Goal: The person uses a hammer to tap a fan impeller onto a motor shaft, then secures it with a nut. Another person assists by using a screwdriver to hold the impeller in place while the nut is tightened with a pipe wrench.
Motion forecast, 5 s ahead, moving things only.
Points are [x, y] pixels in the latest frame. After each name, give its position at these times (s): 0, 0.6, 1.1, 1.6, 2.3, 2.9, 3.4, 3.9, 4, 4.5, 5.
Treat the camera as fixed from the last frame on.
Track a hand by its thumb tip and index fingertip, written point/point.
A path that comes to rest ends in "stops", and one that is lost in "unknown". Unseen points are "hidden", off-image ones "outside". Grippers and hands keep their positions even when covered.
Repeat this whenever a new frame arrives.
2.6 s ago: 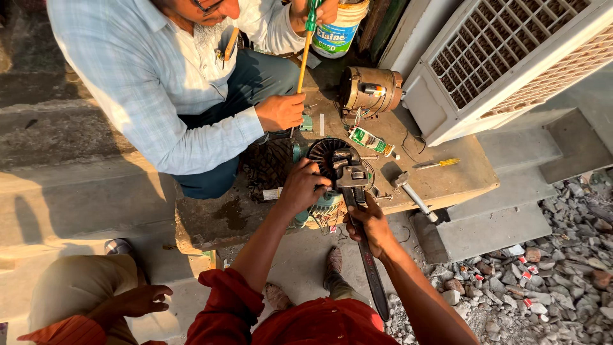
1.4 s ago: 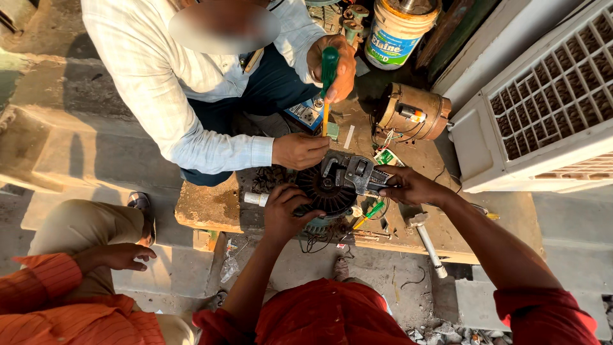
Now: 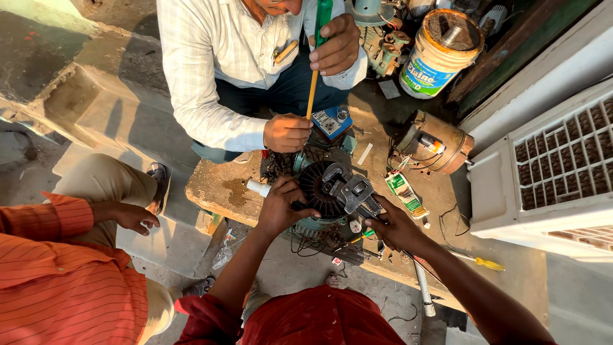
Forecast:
large steel pipe wrench: [385, 222] [336, 271] [324, 275] [375, 244] [399, 197] [398, 214] [381, 246] [380, 263] [376, 263] [349, 274] [300, 276]
left hand: [318, 217]/[302, 203] [311, 212]/[314, 205] [308, 219]/[311, 210] [311, 218]/[305, 206] [317, 195]/[320, 173] [313, 216]/[315, 213] [326, 182]/[327, 173] [316, 188]/[314, 169] [317, 189]/[314, 168] [316, 193]/[314, 167] [302, 188]/[306, 175]
right hand: [366, 223]/[369, 196] [327, 242]/[344, 228] [320, 247]/[348, 239] [365, 245]/[378, 217] [385, 208]/[368, 181] [386, 218]/[371, 196] [368, 244]/[372, 219] [362, 241]/[369, 221] [360, 240]/[373, 220] [339, 246]/[357, 227] [308, 240]/[322, 237]

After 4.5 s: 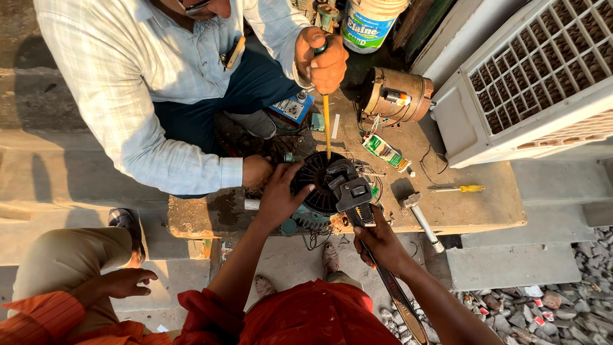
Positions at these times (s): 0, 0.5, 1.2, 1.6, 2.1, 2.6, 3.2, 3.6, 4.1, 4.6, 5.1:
large steel pipe wrench: [374, 249] [332, 270] [297, 246] [269, 226] [252, 194] [249, 190] [251, 187] [326, 198] [441, 188] [400, 170] [395, 157]
left hand: [313, 185]/[301, 161] [300, 186]/[299, 173] [269, 311]/[265, 282] [216, 256]/[227, 247] [187, 193]/[194, 196] [153, 187]/[179, 188] [124, 197]/[163, 194] [236, 233]/[268, 229] [330, 213]/[322, 195] [323, 177]/[312, 159] [320, 174]/[314, 164]
right hand: [355, 228]/[362, 203] [326, 234]/[336, 225] [306, 216]/[320, 214] [304, 232]/[314, 223] [318, 219]/[335, 186] [313, 218]/[334, 179] [322, 214]/[352, 174] [404, 193]/[384, 179] [439, 155]/[451, 134] [358, 172]/[345, 144] [355, 172]/[335, 148]

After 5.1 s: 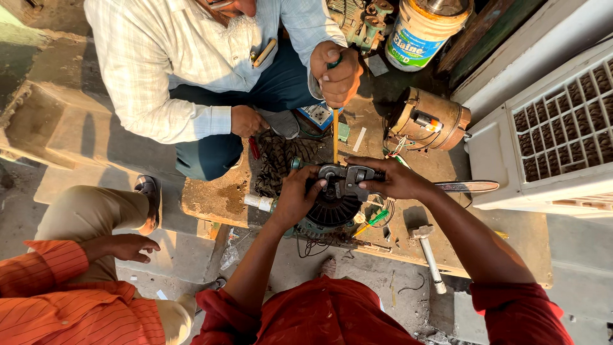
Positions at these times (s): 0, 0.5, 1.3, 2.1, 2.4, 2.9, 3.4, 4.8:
large steel pipe wrench: [404, 183] [401, 188] [396, 221] [343, 275] [319, 282] [359, 280] [404, 222] [395, 221]
left hand: [324, 183]/[320, 172] [324, 189]/[323, 169] [318, 181]/[327, 162] [322, 189]/[328, 170] [322, 188]/[331, 169] [323, 196]/[321, 189] [319, 214]/[313, 202] [325, 222]/[314, 198]
right hand: [359, 189]/[345, 160] [358, 193]/[345, 164] [359, 205]/[360, 173] [339, 222]/[363, 204] [329, 227]/[357, 213] [357, 226]/[379, 208] [366, 201]/[364, 174] [363, 197]/[360, 172]

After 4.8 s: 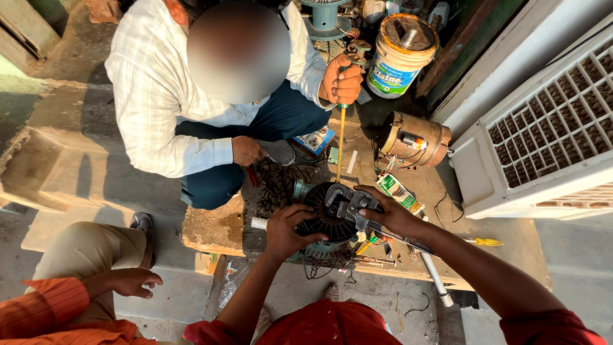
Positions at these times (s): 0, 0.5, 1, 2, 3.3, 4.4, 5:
large steel pipe wrench: [393, 233] [388, 259] [346, 294] [386, 257] [376, 169] [387, 247] [349, 291]
left hand: [326, 240]/[312, 218] [325, 239]/[310, 218] [311, 239]/[313, 221] [314, 233]/[315, 218] [317, 235]/[305, 216] [319, 235]/[305, 215] [312, 237]/[307, 216]
right hand: [360, 212]/[354, 190] [355, 220]/[361, 198] [338, 234]/[357, 216] [361, 226]/[366, 198] [346, 190]/[323, 173] [353, 218]/[354, 191] [336, 236]/[356, 211]

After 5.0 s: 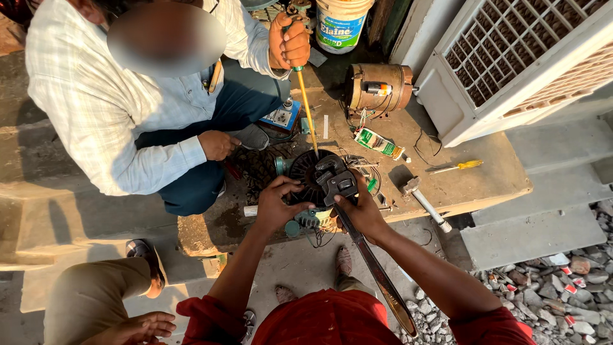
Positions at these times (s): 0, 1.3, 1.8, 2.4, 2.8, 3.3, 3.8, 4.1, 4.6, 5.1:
large steel pipe wrench: [362, 244] [306, 243] [388, 181] [358, 134] [341, 124] [338, 124] [342, 125] [362, 140] [378, 172] [384, 226]
left hand: [313, 208]/[303, 190] [288, 188]/[298, 190] [286, 190]/[296, 191] [290, 192]/[296, 190] [303, 190]/[293, 196] [309, 179]/[293, 195] [305, 176]/[290, 164] [302, 175]/[286, 160] [293, 175]/[288, 161] [288, 177]/[295, 171]
right hand: [336, 198]/[347, 170] [312, 213]/[351, 192] [362, 178]/[346, 146] [337, 158]/[309, 146] [329, 155]/[300, 146] [333, 161]/[300, 145] [333, 165]/[298, 145] [339, 173]/[311, 144] [351, 185]/[336, 148] [340, 201]/[346, 164]

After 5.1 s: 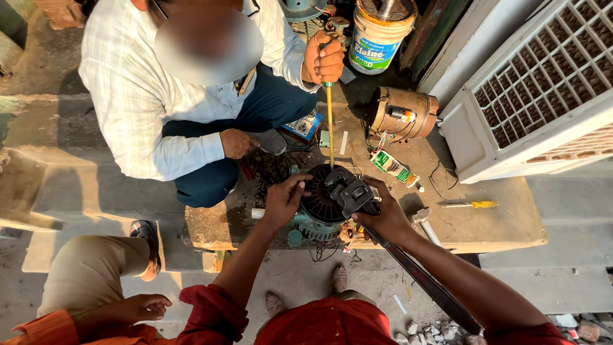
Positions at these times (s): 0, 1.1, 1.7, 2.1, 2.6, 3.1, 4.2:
large steel pipe wrench: [393, 247] [313, 260] [345, 239] [397, 200] [380, 159] [387, 167] [377, 222]
left hand: [302, 183]/[309, 177] [307, 187]/[312, 180] [308, 194]/[307, 186] [308, 195]/[304, 193] [308, 196]/[303, 194] [321, 215]/[301, 195] [317, 228]/[299, 204]
right hand: [350, 214]/[363, 178] [321, 221]/[359, 209] [335, 208]/[365, 178] [367, 200]/[358, 164] [359, 179]/[331, 152] [364, 184]/[336, 155] [346, 223]/[328, 184]

